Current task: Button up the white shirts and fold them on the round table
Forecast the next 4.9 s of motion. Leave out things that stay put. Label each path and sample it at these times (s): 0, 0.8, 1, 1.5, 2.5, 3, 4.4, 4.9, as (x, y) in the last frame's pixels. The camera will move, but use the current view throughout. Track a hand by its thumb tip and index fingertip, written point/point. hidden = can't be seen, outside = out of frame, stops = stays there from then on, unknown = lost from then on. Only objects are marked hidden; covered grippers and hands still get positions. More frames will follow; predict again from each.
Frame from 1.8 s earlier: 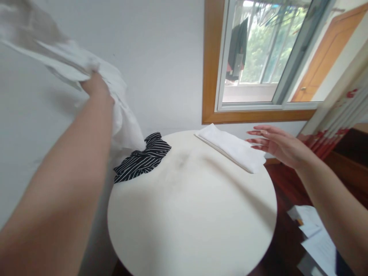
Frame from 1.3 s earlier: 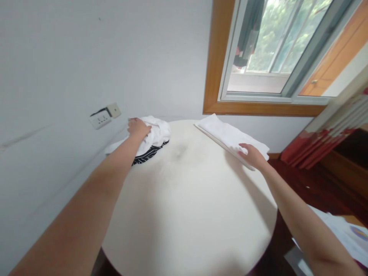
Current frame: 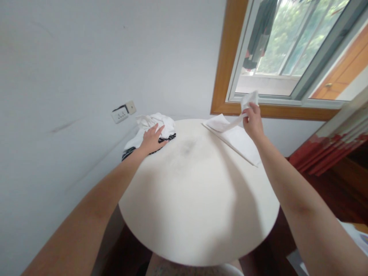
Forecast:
white shirt: (236, 120) (195, 174) (195, 186) (188, 195) (199, 193) (197, 201) (200, 183) (234, 105)
left hand: (167, 140)/(163, 126) (189, 157)/(187, 154) (191, 163)/(187, 161) unknown
right hand: (246, 118)/(240, 113) (205, 176)/(200, 178) (208, 162)/(205, 159) (208, 152)/(197, 155) (219, 158)/(218, 151) (184, 196)/(189, 178) (234, 140)/(231, 137) unknown

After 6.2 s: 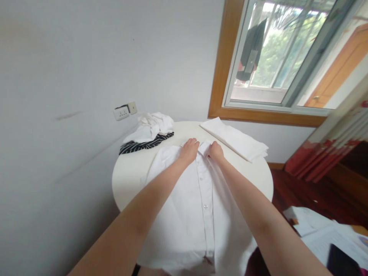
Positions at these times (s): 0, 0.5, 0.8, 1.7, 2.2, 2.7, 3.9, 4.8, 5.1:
left hand: (193, 148)/(198, 146) (192, 154)/(197, 150) (193, 155)/(197, 149) (196, 153)/(197, 153) stops
right hand: (212, 146)/(212, 146) (201, 151)/(196, 145) (201, 153)/(196, 148) (200, 150)/(198, 151) (199, 150)/(198, 151) (198, 151)/(197, 151) (199, 150)/(198, 150) (197, 154)/(196, 151) (197, 155)/(198, 152)

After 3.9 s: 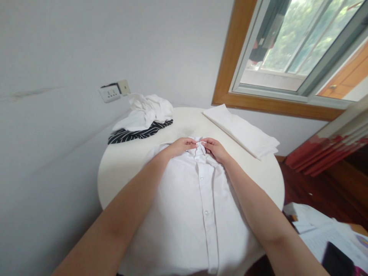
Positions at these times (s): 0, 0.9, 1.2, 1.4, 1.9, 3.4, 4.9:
left hand: (198, 147)/(198, 147) (199, 144)/(196, 145) (200, 144)/(197, 146) (198, 143)/(198, 144) (200, 150)/(202, 152) (200, 157)/(199, 160) (201, 162)/(201, 164)
right hand: (202, 144)/(200, 143) (200, 148)/(198, 144) (199, 149)/(200, 145) (201, 145)/(204, 144) (208, 138)/(213, 140) (213, 137)/(217, 138) (214, 130)/(219, 133)

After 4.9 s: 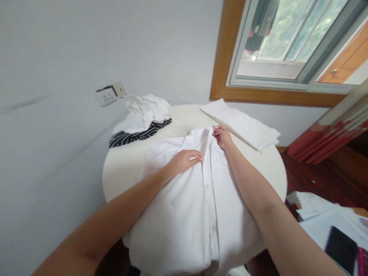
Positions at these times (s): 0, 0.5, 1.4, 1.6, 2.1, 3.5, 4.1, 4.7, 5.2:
left hand: (202, 159)/(203, 161) (211, 184)/(210, 186) (208, 180)/(206, 181) (205, 175)/(201, 175) (195, 151)/(191, 151) (203, 160)/(207, 159) (205, 162)/(205, 159) (204, 158)/(205, 155) (204, 157)/(203, 157)
right hand: (213, 126)/(218, 128) (215, 124)/(219, 127) (213, 125)/(218, 126) (214, 123)/(219, 122) (201, 160)/(195, 151) (210, 148)/(212, 151) stops

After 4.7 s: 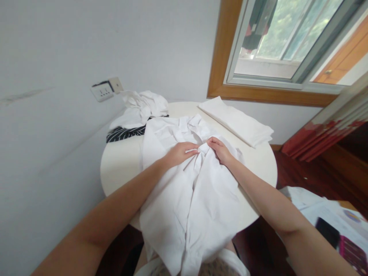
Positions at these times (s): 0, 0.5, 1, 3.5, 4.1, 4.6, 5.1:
white shirt: (191, 190) (190, 190) (191, 189) hidden (148, 109) (147, 111) (133, 111)
left hand: (199, 152)/(200, 150) (199, 151)/(198, 152) (191, 149)/(183, 154) unknown

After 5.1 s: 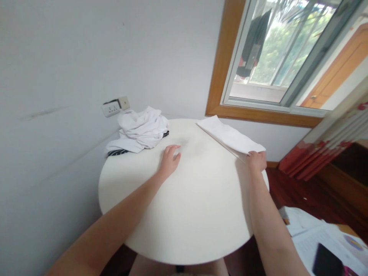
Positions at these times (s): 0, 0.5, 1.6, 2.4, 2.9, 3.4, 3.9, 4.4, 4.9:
white shirt: (232, 136) hidden (200, 158) (198, 177) (199, 177) (194, 180) (198, 184) (194, 182) (198, 186)
left hand: (179, 150)/(181, 144) (173, 151)/(174, 147) (189, 156)/(185, 159) (197, 167)/(197, 163) (186, 162)/(192, 150) (155, 133)/(162, 138) (199, 171)/(194, 147) (165, 147)/(170, 148) (196, 185)/(196, 163)

